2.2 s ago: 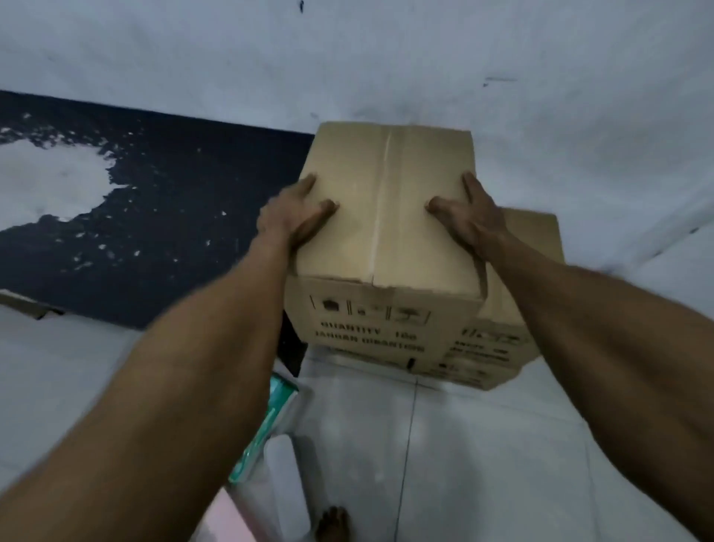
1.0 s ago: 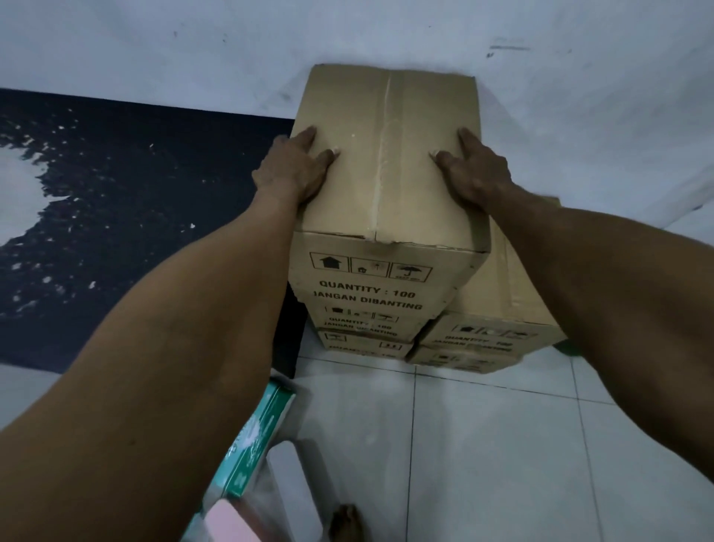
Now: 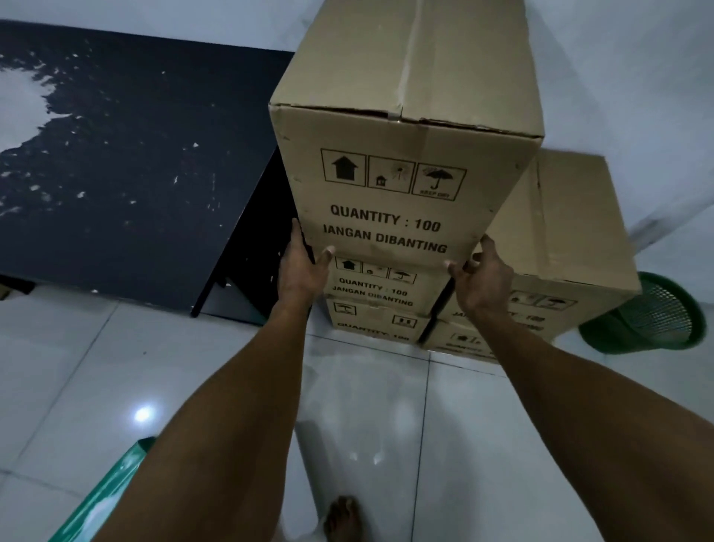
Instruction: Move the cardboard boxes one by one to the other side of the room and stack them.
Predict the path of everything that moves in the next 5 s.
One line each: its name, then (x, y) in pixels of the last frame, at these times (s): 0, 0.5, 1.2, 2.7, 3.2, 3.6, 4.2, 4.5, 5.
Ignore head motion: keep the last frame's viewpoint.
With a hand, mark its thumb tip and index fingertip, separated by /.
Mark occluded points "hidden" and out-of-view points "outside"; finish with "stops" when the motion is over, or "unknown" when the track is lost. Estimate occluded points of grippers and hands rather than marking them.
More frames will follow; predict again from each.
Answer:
large cardboard box: (407, 123) (401, 152) (408, 169) (372, 131) stops
left hand: (332, 247)/(296, 217) (341, 244)/(318, 237) (347, 248)/(324, 245) (356, 311)/(308, 295) outside outside outside outside outside
right hand: (446, 261)/(479, 233) (437, 268)/(453, 263) (448, 267)/(451, 271) (446, 315)/(447, 312) outside/(395, 510) outside outside outside outside

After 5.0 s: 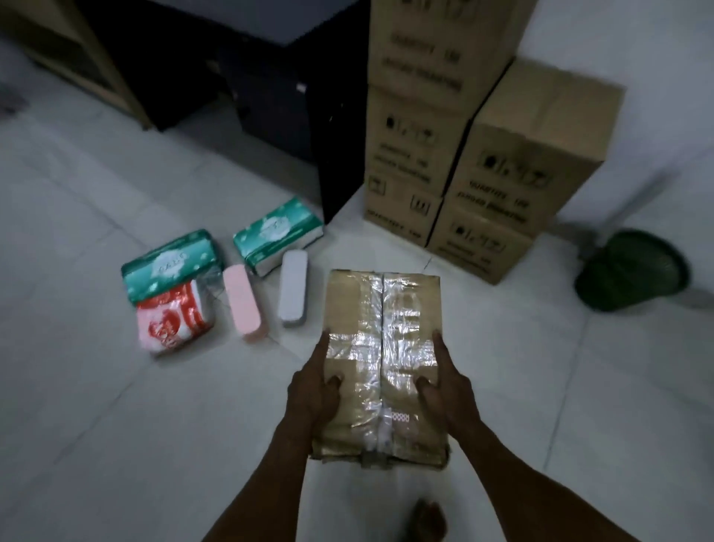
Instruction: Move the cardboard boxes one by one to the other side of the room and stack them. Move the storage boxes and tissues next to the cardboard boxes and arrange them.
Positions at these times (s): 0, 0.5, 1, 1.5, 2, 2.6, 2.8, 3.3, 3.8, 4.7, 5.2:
small taped cardboard box: (382, 367) (584, 98) (579, 74) (580, 53) (596, 17) (589, 4) outside (564, 12) hidden hidden hidden
left hand: (341, 379)/(325, 329) (575, 34)/outside (558, 21)/(562, 3) (556, 8)/(558, 2) (600, 32)/(580, 17) (581, 37)/(564, 16) (577, 42)/(566, 7) (412, 179)/(395, 158) (214, 292)/(195, 275) (247, 293)/(228, 276) (257, 296)/(233, 278)
right hand: (417, 381)/(440, 333) (707, 37)/outside (639, 37)/(668, 20) (628, 19)/(656, 5) (617, 30)/(652, 21) (600, 33)/(629, 22) (612, 21)/(630, 32) (486, 121)/(523, 119) (271, 255)/(304, 238) (269, 282)/(293, 260) (276, 286)/(297, 263)

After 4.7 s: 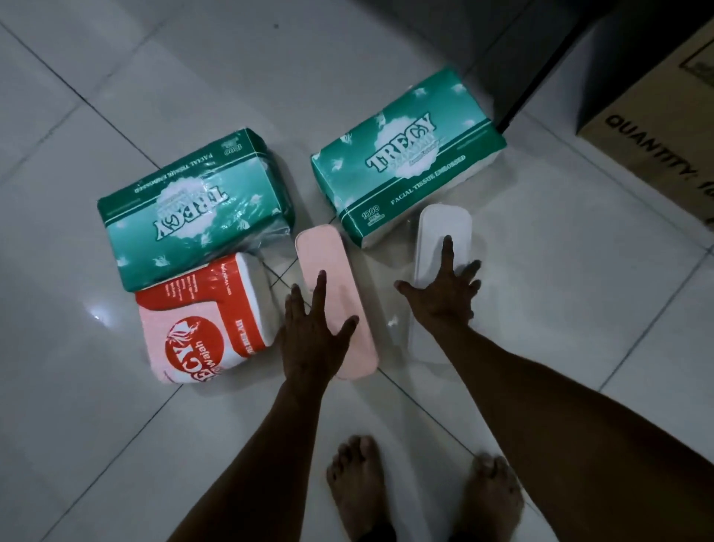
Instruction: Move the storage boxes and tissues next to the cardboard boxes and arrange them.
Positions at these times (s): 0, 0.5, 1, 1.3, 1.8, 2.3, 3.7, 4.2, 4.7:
pink storage box: (336, 300) (336, 300) (377, 317) (498, 305) (522, 252) (516, 242) (663, 152) (659, 158) (694, 150)
grey storage box: (441, 279) (441, 281) (567, 302) (671, 306) (635, 199) (628, 166) (622, 190) stops
left hand: (357, 313)/(315, 269) (369, 308)/(320, 261) (420, 339)/(380, 270) (530, 334)/(502, 256) (546, 288)/(535, 213) (534, 279)/(530, 206) (626, 190)/outside (622, 170)/outside (682, 154)/outside
right hand: (397, 282)/(450, 238) (405, 285)/(452, 239) (533, 296)/(602, 251) (631, 309)/(697, 255) (612, 225)/(635, 165) (600, 193)/(616, 137) (706, 270)/outside (663, 282)/outside (673, 237)/(676, 233)

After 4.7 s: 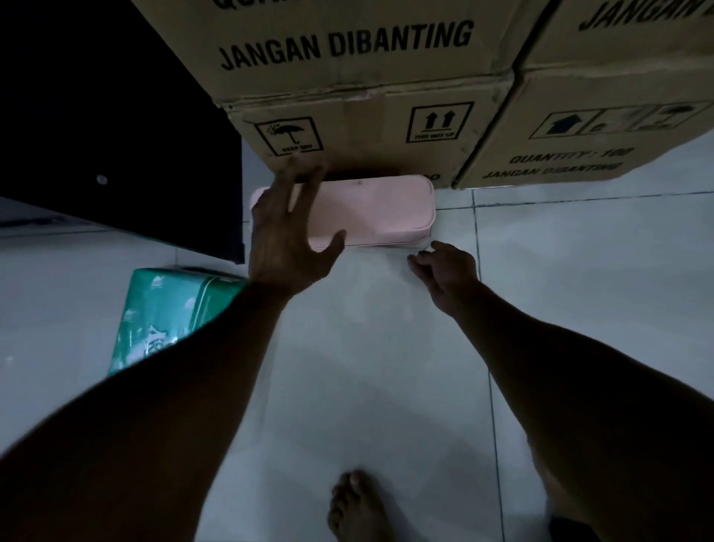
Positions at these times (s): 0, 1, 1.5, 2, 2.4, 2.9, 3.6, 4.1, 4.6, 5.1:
pink storage box: (346, 212) (342, 198) stops
green tissue pack: (80, 500) (80, 500) (80, 500) (80, 500) (102, 496) (80, 492) (254, 358) (488, 269) (474, 215) (503, 188)
left hand: (336, 231)/(315, 165) (297, 248)/(254, 226) (144, 490)/(102, 464) outside outside outside outside/(79, 520) (499, 351)/(467, 284) (486, 265)/(466, 218) (441, 333)/(418, 284)
right hand: (413, 260)/(417, 248) (423, 254)/(418, 244) (289, 415)/(306, 370) outside/(89, 516) outside/(65, 482) outside (291, 452)/(293, 374) (641, 321)/(653, 261) (610, 267)/(623, 209) (574, 288)/(606, 252)

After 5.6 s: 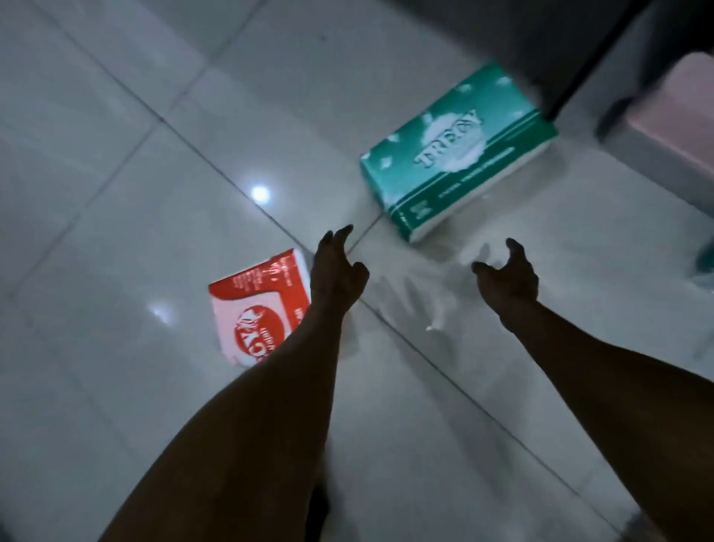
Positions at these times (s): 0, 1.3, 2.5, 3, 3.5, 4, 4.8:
red and white tissue pack: (262, 307) (274, 310) (588, 307) outside outside outside hidden
left hand: (355, 271)/(346, 228) (233, 299)/(226, 297) (589, 292)/(565, 268) outside outside outside (404, 181)/(374, 153)
right hand: (476, 263)/(510, 241) (280, 273)/(303, 263) (679, 293)/(685, 275) outside outside outside (491, 125)/(526, 108)

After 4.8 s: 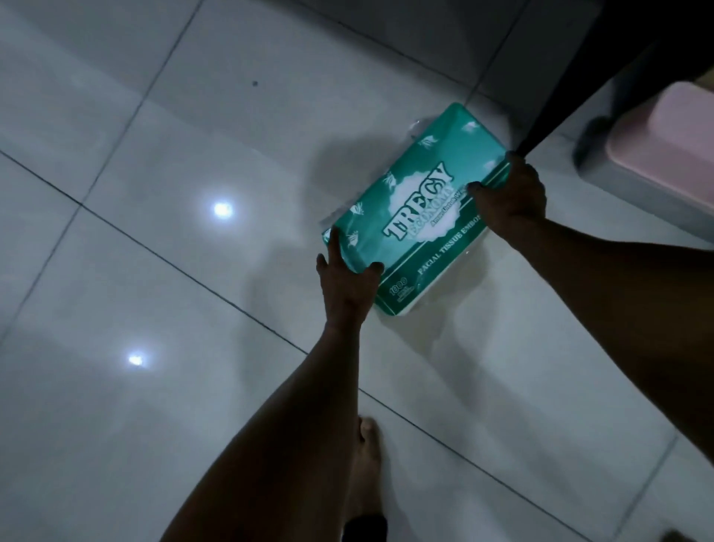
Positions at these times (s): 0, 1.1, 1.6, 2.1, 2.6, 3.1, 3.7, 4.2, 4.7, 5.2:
green tissue pack: (422, 207) (421, 265) (633, 239) outside outside outside outside stops
left hand: (382, 266)/(341, 230) (389, 292)/(338, 239) (611, 260)/(526, 172) outside outside outside outside outside outside outside
right hand: (469, 185)/(504, 158) (488, 270)/(532, 222) outside outside outside outside outside outside outside outside

